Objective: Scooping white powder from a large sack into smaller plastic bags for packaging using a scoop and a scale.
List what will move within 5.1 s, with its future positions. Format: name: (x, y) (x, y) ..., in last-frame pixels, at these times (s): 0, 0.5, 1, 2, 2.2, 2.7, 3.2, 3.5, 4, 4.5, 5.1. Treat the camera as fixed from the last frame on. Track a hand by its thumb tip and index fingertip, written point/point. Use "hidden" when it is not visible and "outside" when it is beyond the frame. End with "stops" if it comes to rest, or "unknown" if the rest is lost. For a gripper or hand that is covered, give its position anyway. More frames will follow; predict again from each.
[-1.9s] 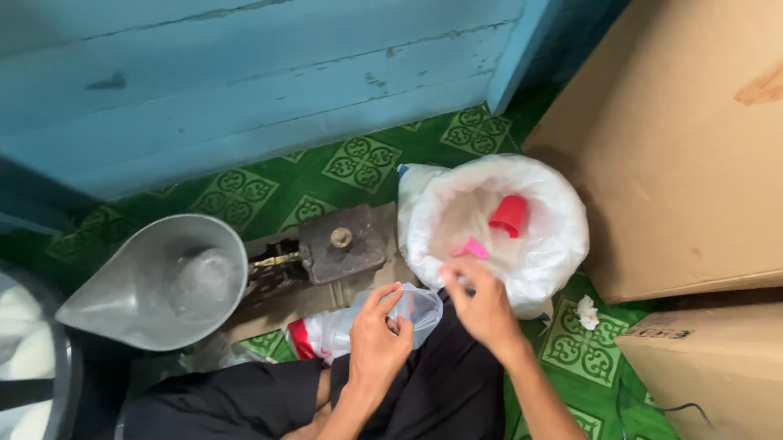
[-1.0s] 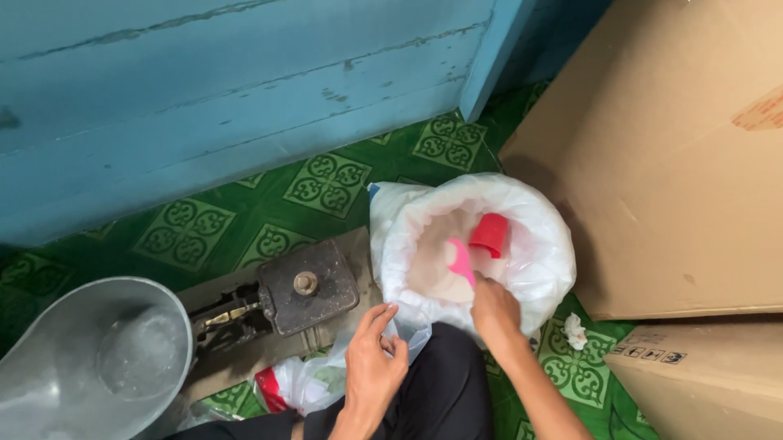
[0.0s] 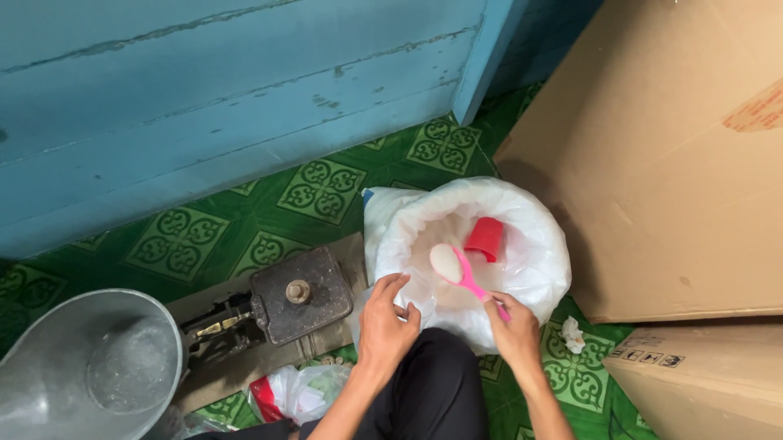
pink plastic scoop: (462, 276) (482, 275) (486, 291) (426, 301) (428, 304) (493, 280) (463, 268) (441, 257) (457, 265) (473, 269) (501, 291)
small clear plastic bag: (410, 308) (418, 305) (423, 302) (413, 300) (412, 305) (412, 310) (419, 315) (423, 309) (422, 305) (425, 300) (434, 303)
left hand: (409, 307)/(411, 279) (410, 303)/(412, 276) (423, 305)/(422, 274) (416, 313)/(419, 280) (410, 319)/(412, 286) (403, 322)/(403, 283) (430, 336)/(411, 291) (434, 329)/(415, 286) (419, 316)/(417, 282) (420, 313)/(418, 280) (433, 320)/(431, 275)
right hand: (489, 300)/(486, 296) (507, 296)/(507, 288) (523, 294)/(512, 287) (447, 297)/(453, 296) (455, 301)/(461, 307) (528, 288)/(519, 279) (480, 304)/(471, 293) (426, 298)/(444, 271) (481, 296)/(474, 280) (496, 297)/(495, 284) (545, 296)/(533, 288)

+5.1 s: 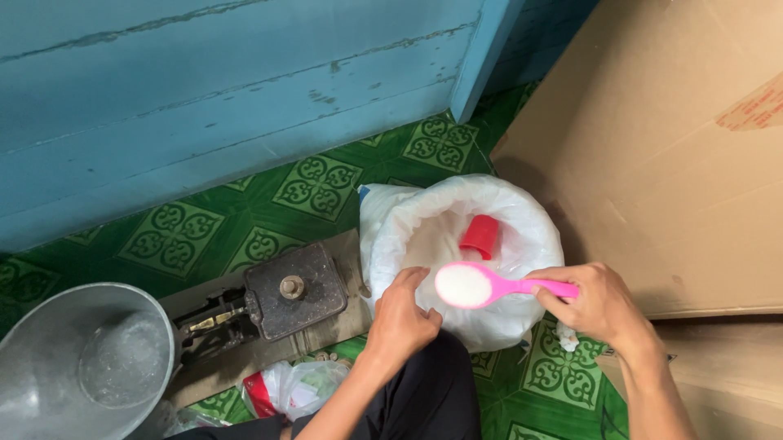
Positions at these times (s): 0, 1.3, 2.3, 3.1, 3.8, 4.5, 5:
pink plastic scoop: (495, 286) (448, 296) (439, 258) (453, 265) (460, 270) (478, 287) (453, 283)
small clear plastic bag: (428, 297) (402, 305) (405, 302) (409, 295) (415, 293) (418, 290) (421, 286)
left hand: (427, 314)/(426, 269) (400, 323)/(402, 278) (392, 329)/(395, 283) (404, 309)/(407, 272) (408, 306)/(414, 272) (416, 301)/(422, 270) (420, 300)/(427, 268)
right hand: (539, 291)/(527, 283) (467, 302)/(487, 299) (468, 295)/(457, 283) (481, 301)/(467, 284) (489, 292)/(501, 321) (514, 281)/(510, 283) (477, 272)/(485, 279)

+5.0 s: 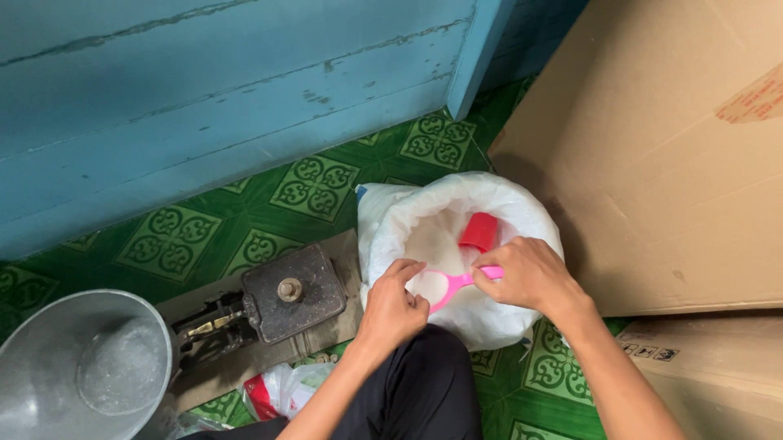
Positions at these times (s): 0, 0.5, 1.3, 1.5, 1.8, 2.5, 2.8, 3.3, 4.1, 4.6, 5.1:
pink plastic scoop: (451, 284) (406, 276) (485, 271) (462, 291) (452, 281) (454, 298) stops
small clear plastic bag: (418, 287) (399, 282) (379, 300) (370, 305) (339, 336) outside outside outside (90, 372) (16, 413) (71, 375)
left hand: (418, 302)/(425, 269) (409, 292)/(408, 258) (380, 313)/(390, 277) (366, 323)/(377, 283) (325, 359)/(348, 307) outside outside outside (55, 388)/(82, 345) outside/(12, 382) (50, 394)/(23, 361)
right hand: (475, 272)/(483, 280) (421, 286)/(434, 288) (503, 277)/(512, 273) (478, 293)/(477, 290) (450, 279)/(468, 257) outside/(66, 429) outside outside (106, 351)/(120, 339) (68, 358)/(95, 319) (86, 344)/(89, 334)

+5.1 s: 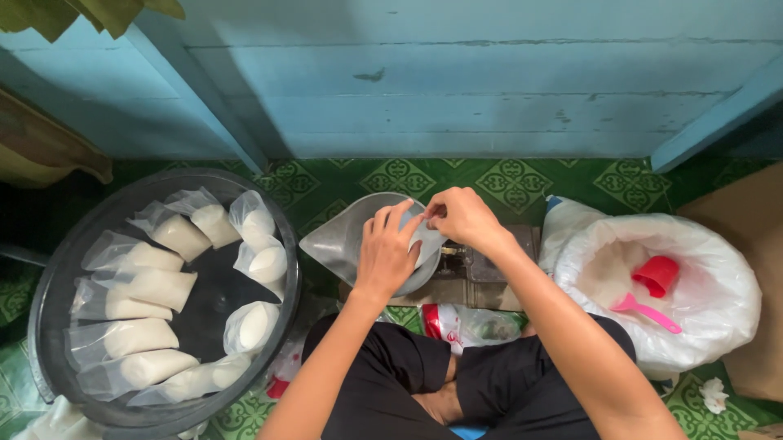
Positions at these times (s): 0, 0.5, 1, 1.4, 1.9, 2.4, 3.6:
left hand: (415, 244)/(420, 219) (418, 235)/(419, 233) (421, 254)/(419, 247) (416, 260)/(416, 261) (421, 266)/(425, 262) (417, 264)/(415, 251) (435, 266)/(440, 253)
right hand: (431, 226)/(429, 221) (433, 227)/(433, 218) (429, 221)/(420, 206) (440, 233)/(425, 228) (428, 231)/(420, 207) (418, 222)/(417, 220) (442, 229)/(439, 216)

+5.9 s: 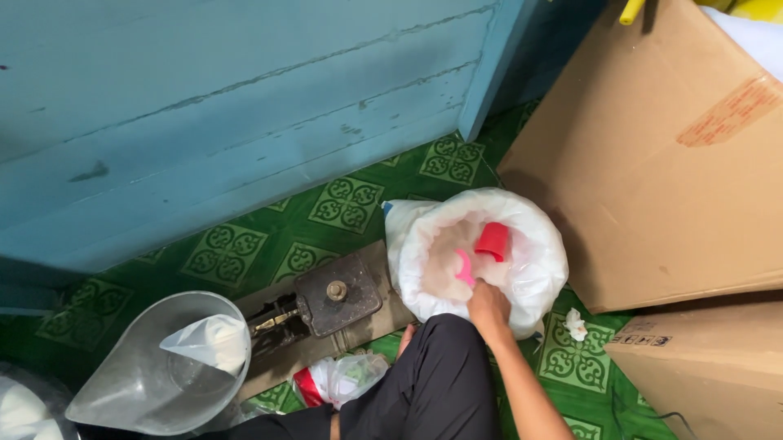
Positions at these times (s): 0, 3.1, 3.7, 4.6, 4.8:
pink plastic scoop: (465, 270) (377, 303) (221, 384) (101, 426) (97, 421)
small clear plastic bag: (213, 342) (213, 342) (224, 344) (203, 359) (197, 362)
right hand: (477, 294)/(477, 288) (437, 299)/(439, 293) (318, 345)/(327, 336) (223, 356)/(237, 337) (218, 353)/(234, 334)

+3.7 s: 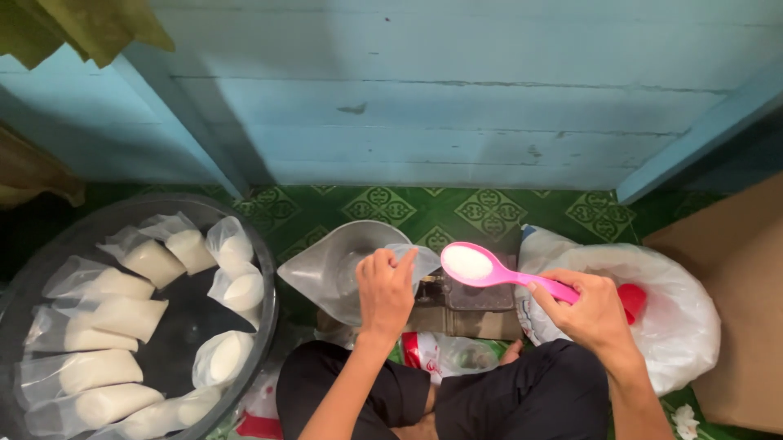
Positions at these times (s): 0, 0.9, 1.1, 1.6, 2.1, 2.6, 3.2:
pink plastic scoop: (499, 273) (451, 257) (446, 254) (428, 254) (427, 253) (421, 254) (411, 255)
small clear plastic bag: (415, 265) (397, 269) (395, 268) (396, 269) (383, 273) stops
left hand: (408, 263)/(411, 255) (407, 281)/(407, 281) (408, 283)/(408, 284) (411, 285)/(412, 283) (349, 352)/(340, 337) (342, 383)/(314, 363) (341, 384)/(313, 362)
right hand: (536, 289)/(538, 287) (474, 261)/(475, 255) (469, 258)/(471, 252) (450, 255)/(451, 251) (453, 249)/(450, 250) (444, 247)/(444, 249) (433, 251)/(430, 247)

